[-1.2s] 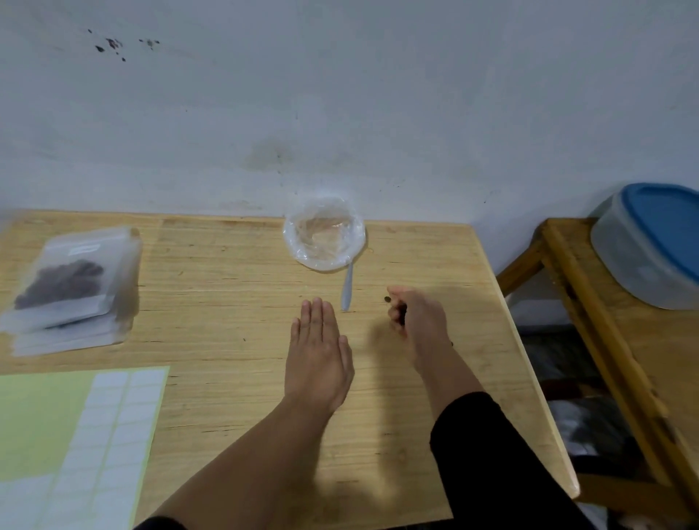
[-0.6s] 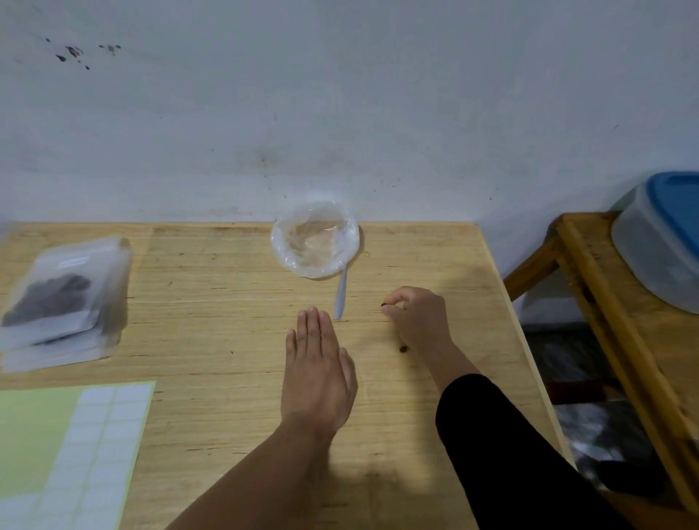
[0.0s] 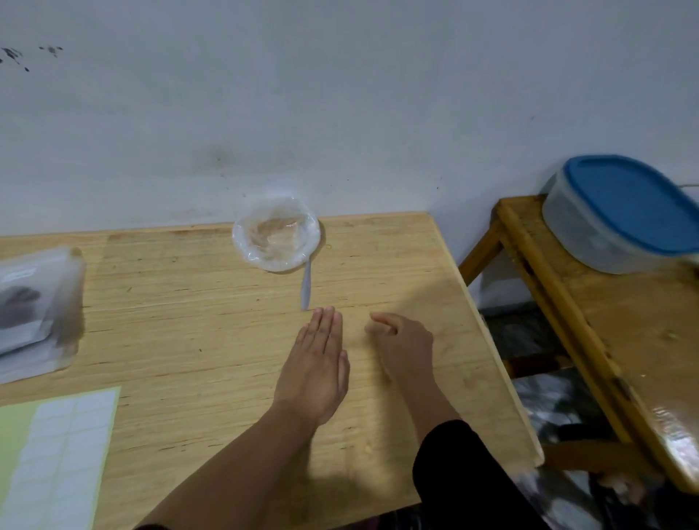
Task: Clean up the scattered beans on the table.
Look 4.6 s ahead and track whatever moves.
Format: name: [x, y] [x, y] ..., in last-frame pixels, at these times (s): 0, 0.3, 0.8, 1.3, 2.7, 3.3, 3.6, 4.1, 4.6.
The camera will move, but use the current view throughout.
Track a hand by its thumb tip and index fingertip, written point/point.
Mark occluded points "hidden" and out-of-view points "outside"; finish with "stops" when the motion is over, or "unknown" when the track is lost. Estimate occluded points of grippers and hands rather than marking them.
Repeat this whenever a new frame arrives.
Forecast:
clear plastic bowl: [276, 232] [276, 232] [276, 232] [276, 232] [276, 232] [276, 232] [276, 232] [276, 232] [297, 231]
left hand: [344, 350]/[337, 307] [344, 351]/[337, 309] [382, 354]/[373, 314] [380, 359]/[374, 314] [475, 479]/[464, 425] [351, 309]/[345, 266] [216, 319]/[209, 306] [207, 318]/[210, 283] [223, 320]/[223, 286]
right hand: [370, 321]/[371, 313] [368, 325]/[367, 330] [419, 324]/[417, 317] [402, 326]/[404, 318] outside [426, 341]/[443, 314] [297, 300]/[312, 284] [267, 271]/[284, 247] [289, 274]/[301, 264]

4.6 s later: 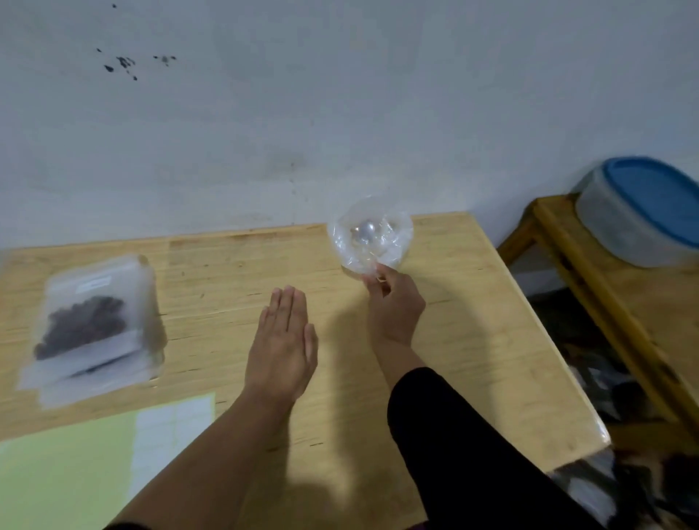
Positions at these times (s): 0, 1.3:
clear plastic bowl: [370, 234] outside
left hand: [310, 323]/[299, 290] [508, 487]/[494, 426]
right hand: [365, 276]/[374, 266] outside/[577, 515]

